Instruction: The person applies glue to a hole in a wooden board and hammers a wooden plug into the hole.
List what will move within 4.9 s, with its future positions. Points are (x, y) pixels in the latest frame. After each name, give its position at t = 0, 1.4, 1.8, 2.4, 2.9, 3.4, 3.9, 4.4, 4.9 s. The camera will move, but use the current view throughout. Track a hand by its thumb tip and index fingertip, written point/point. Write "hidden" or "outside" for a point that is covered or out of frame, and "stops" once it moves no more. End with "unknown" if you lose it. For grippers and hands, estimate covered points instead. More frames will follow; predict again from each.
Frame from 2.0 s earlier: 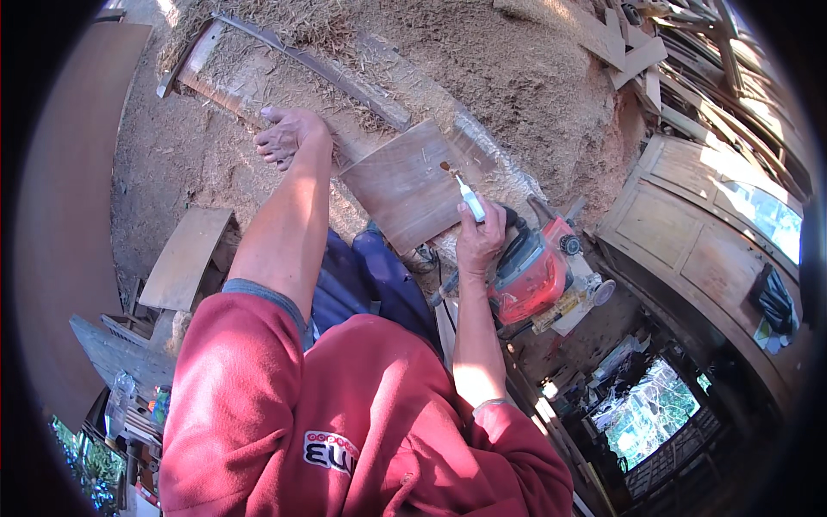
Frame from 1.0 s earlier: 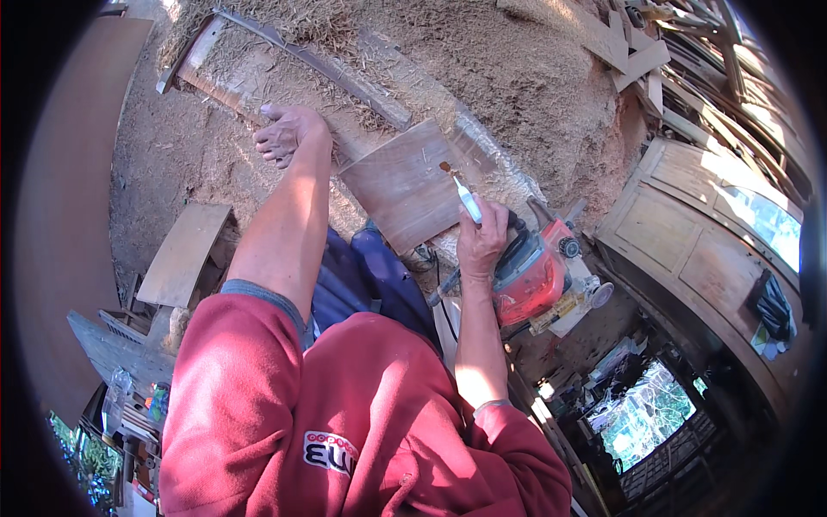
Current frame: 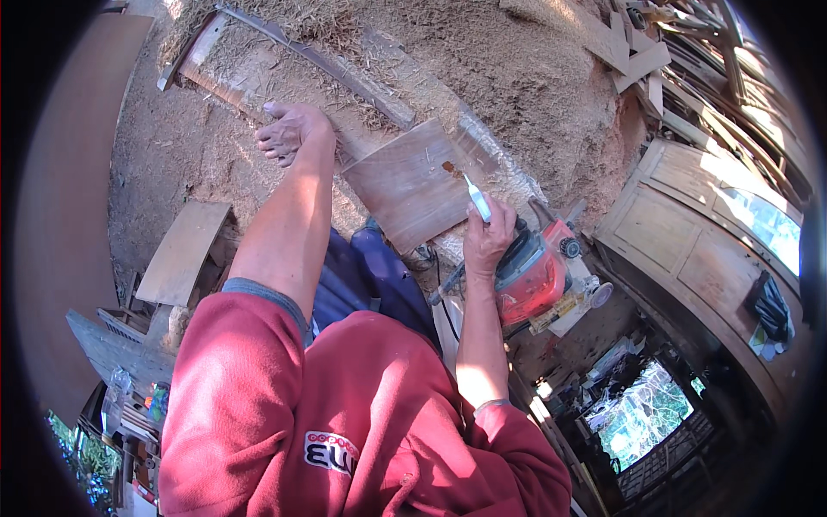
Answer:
square wooden board: (408, 184) (408, 184) (408, 184) (408, 184) (418, 200) (352, 222) (357, 211) (369, 208) (370, 207)
small white glue bottle: (477, 199) (144, 364) (119, 350) (136, 381) stops
black claw hammer: (519, 234) (519, 234) (519, 234) (519, 234) (519, 234) (519, 234) (519, 234) (508, 231) (501, 228)
left hand: (269, 108)/(265, 136) (322, 321)/(312, 303) (315, 323)/(314, 315) (334, 282)/(331, 276) (373, 209)/(370, 203) (312, 235)/(312, 225) (325, 223)/(326, 217) (335, 219)/(335, 213) (340, 218)/(337, 214)
right hand: (476, 206)/(487, 196) (151, 363)/(139, 360) (140, 354)/(122, 352) (469, 232)/(483, 217) (474, 224)/(489, 210) (458, 207)/(471, 182) (447, 212)/(449, 208) (482, 235)/(508, 223) (491, 237)/(514, 225)

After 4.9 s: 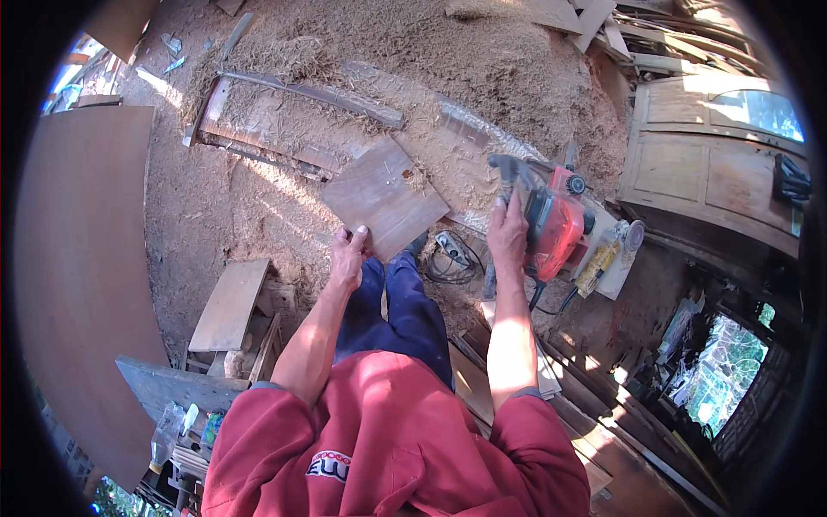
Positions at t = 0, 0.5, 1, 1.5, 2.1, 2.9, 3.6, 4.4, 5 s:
square wooden board: (385, 199) (382, 196) (378, 197) (380, 197) (346, 202) (332, 200) (355, 192) stops
black claw hammer: (508, 187) (445, 208) (445, 199) (454, 195) (487, 171) (487, 171) (487, 171) (426, 185) (431, 190)
left hand: (366, 226)/(363, 225) (367, 225)/(367, 224) (368, 225)/(367, 224) (368, 222)/(367, 222) (310, 223)/(315, 221) (304, 230)/(310, 230) (343, 220)/(347, 220) (354, 217)/(356, 218) (354, 217)/(355, 220)
right hand: (503, 200)/(520, 184) (436, 227)/(448, 203) (439, 217)/(450, 198) (451, 211)/(464, 190) (453, 215)/(475, 194) (421, 144)/(426, 117) (413, 176)/(413, 160) (429, 206)/(436, 184) (433, 214)/(442, 192)

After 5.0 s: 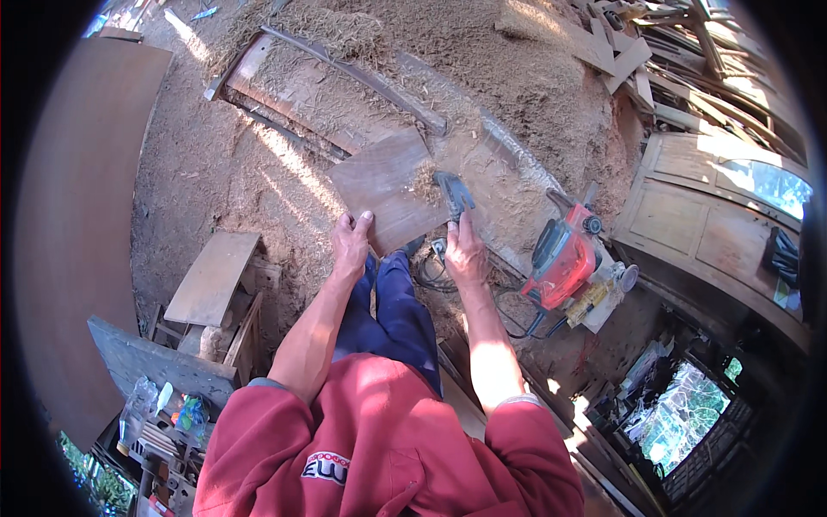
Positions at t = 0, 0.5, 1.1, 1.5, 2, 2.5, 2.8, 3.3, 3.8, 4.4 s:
square wooden board: (390, 190) (390, 190) (390, 190) (392, 190) (393, 190) (391, 188) (396, 190) (396, 193) (413, 182) (419, 192)
black claw hammer: (456, 203) (459, 202) (456, 205) (464, 206) (461, 202) (457, 201) (458, 210) (466, 206) (508, 219) (476, 205)
left hand: (370, 214)/(368, 216) (369, 213)/(368, 220) (371, 213)/(370, 218) (370, 212)/(370, 216) (371, 211)/(370, 217) (370, 213)/(369, 215) (372, 212)/(371, 217) (369, 215)/(366, 216) (381, 200)/(376, 190) (392, 204)/(390, 200)
right hand: (454, 227)/(465, 207) (449, 225)/(462, 203) (450, 227)/(462, 207) (452, 226)/(467, 205) (449, 221)/(463, 201) (445, 215)/(459, 193) (447, 230)/(460, 213) (454, 228)/(467, 212) (499, 239)/(511, 223) (469, 230)/(482, 212)

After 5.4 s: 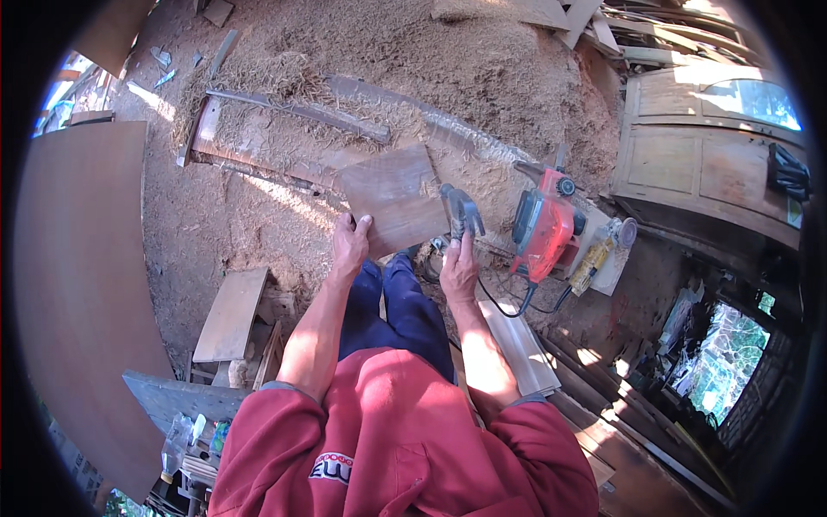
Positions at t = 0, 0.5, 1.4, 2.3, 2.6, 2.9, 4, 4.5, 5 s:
square wooden board: (393, 200) (394, 203) (425, 220) (390, 206) (392, 185) stops
black claw hammer: (460, 221) (466, 216) (506, 222) (481, 175) (475, 169) (480, 177) stops
left hand: (366, 218)/(361, 223) (367, 220)/(361, 215) (386, 256)/(394, 247) (355, 206)/(349, 195) (364, 171)/(357, 156) (375, 165)/(369, 148) (360, 202)/(359, 214) (391, 360)/(378, 361) (393, 374)/(388, 373)
right hand: (447, 241)/(460, 220) (457, 231)/(463, 214) (503, 242)/(509, 224) (480, 202)/(487, 175) (456, 200)/(465, 174) (419, 219)/(422, 191) (426, 240)/(424, 224) (375, 318)/(377, 316) (331, 329)/(332, 328)

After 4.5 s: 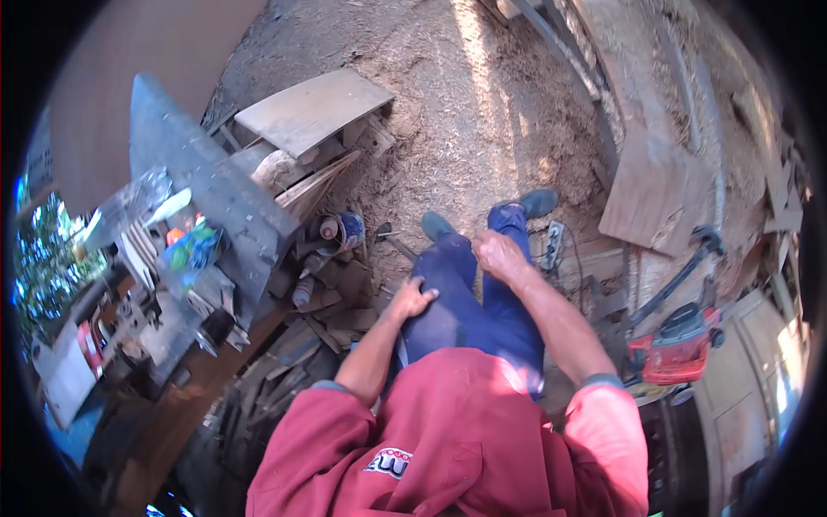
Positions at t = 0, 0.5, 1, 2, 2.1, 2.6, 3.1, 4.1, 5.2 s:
square wooden board: (656, 194) (656, 194) (656, 194) (656, 194) (656, 194) (656, 194) (641, 184) (635, 176) (641, 184)
clump of yellowish sawdust: hidden hidden hidden hidden hidden hidden (661, 223) (687, 219) (659, 103)
left hand: (439, 292)/(421, 277) (419, 300)/(413, 292) (373, 271)/(374, 267) (371, 235)/(371, 233) (382, 236)/(381, 235) (528, 215)/(536, 203) (674, 166)/(686, 142) (673, 165)/(685, 141) (671, 169)/(692, 154)
right hand: (477, 249)/(479, 248) (403, 204)/(403, 203) (331, 192)/(325, 187) (374, 199)/(380, 201) (387, 199)/(395, 203) (556, 260)/(546, 262) (659, 224)/(671, 216) (691, 213)/(694, 210) (630, 226)/(670, 216)

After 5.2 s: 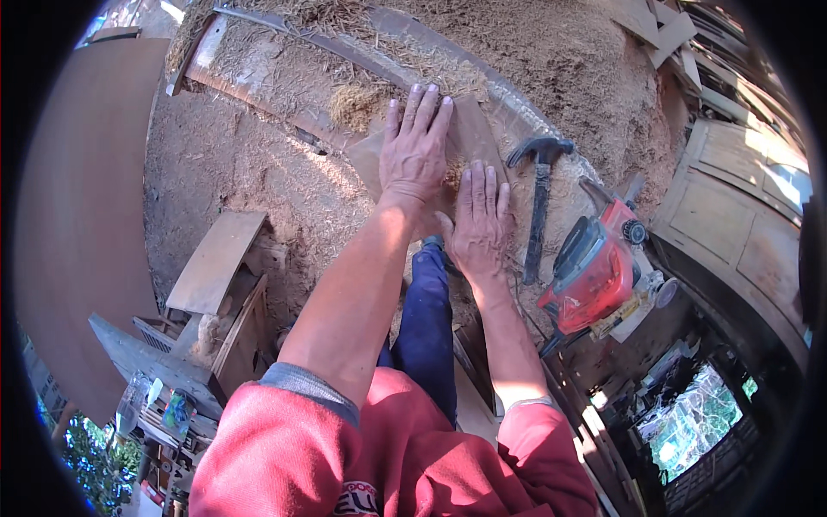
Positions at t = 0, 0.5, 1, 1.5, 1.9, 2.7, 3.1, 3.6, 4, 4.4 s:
right hand: (440, 214)/(471, 171) (429, 217)/(457, 175) (446, 217)/(486, 184) (431, 225)/(451, 188) (437, 229)/(479, 195) (440, 232)/(476, 196) (441, 215)/(475, 178) (443, 233)/(473, 197) (446, 191)/(473, 158) (439, 212)/(458, 178)

